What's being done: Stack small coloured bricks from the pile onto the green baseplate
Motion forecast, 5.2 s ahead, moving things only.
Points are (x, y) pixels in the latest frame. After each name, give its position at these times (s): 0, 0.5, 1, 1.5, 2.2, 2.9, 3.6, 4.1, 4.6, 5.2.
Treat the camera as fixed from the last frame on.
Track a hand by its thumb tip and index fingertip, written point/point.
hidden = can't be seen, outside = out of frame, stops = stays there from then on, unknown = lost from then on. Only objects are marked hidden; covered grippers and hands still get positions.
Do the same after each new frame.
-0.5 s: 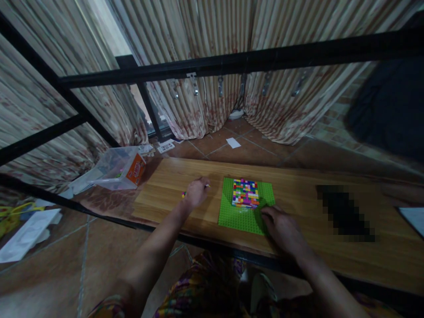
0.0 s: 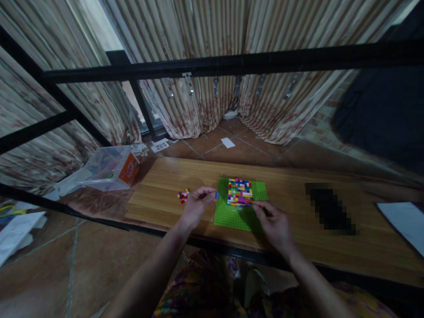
small blue brick: (217, 194) (229, 208) (256, 193) (242, 180) (239, 179) hidden hidden hidden hidden hidden
small orange-yellow brick: hidden hidden hidden hidden hidden (218, 205) (224, 208) (250, 180) (242, 179) (241, 180)
left hand: (217, 194)/(215, 192) (232, 209)/(231, 208) (215, 208)/(215, 206) (211, 209)/(211, 209) (213, 209)/(213, 209) (219, 208)/(221, 200) (225, 212)/(227, 199) (211, 213)/(214, 208) stops
right hand: (255, 207)/(251, 205) (230, 211)/(227, 209) (255, 194)/(254, 192) (241, 180)/(241, 178) (240, 180)/(240, 179) (228, 203)/(224, 198) (224, 211)/(223, 211) (252, 181)/(251, 181) (243, 180)/(243, 179) (242, 181)/(242, 180)

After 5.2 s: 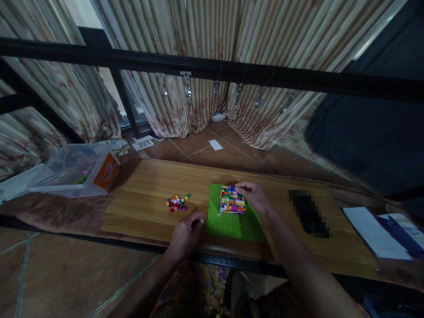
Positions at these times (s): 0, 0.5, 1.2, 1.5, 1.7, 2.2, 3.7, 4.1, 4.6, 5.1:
small white brick: (201, 221) (208, 226) (213, 229) (227, 219) (235, 212) (238, 187) hidden hidden hidden hidden
small pale brick: hidden hidden hidden hidden hidden hidden hidden (210, 219) (238, 205) (263, 191)
left hand: (203, 221)/(207, 218) (210, 225)/(208, 220) (216, 230)/(215, 221) (222, 228)/(219, 220) (219, 220)/(217, 216) (197, 213)/(194, 210) (186, 198)/(190, 199) (209, 217)/(209, 215) (221, 226)/(220, 226) (211, 219)/(207, 219)
right hand: (236, 189)/(235, 187) (211, 232)/(207, 227) (217, 234)/(212, 232) (221, 233)/(213, 230) (236, 213)/(231, 210) (240, 188)/(238, 187) (247, 191)/(246, 189) (222, 218)/(213, 213) (224, 227)/(216, 229) (266, 190)/(259, 191)

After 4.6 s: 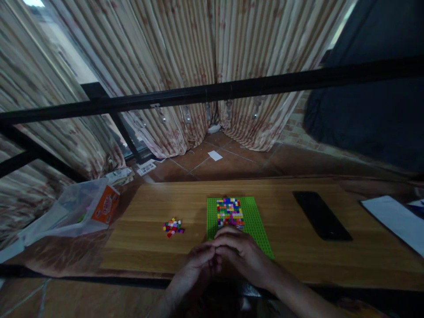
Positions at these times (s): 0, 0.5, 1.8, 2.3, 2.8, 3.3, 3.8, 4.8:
small pale brick: (233, 220) (258, 201) (235, 198) (235, 198) hidden hidden hidden hidden
small yellow brick: hidden hidden hidden hidden hidden (219, 216) (228, 208) (237, 198)
left hand: (217, 249)/(218, 248) (209, 241)/(207, 240) (198, 240)/(202, 236) (198, 240)/(202, 237) (201, 233)/(200, 229) (220, 216)/(219, 211) (224, 214)/(223, 210) (206, 232)/(205, 231)
right hand: (218, 250)/(211, 253) (259, 200)/(254, 201) (237, 200)/(234, 197) (236, 199)/(233, 198) (244, 193)/(242, 190) (225, 219)/(220, 214) (232, 210)/(227, 208) (240, 199)/(236, 198)

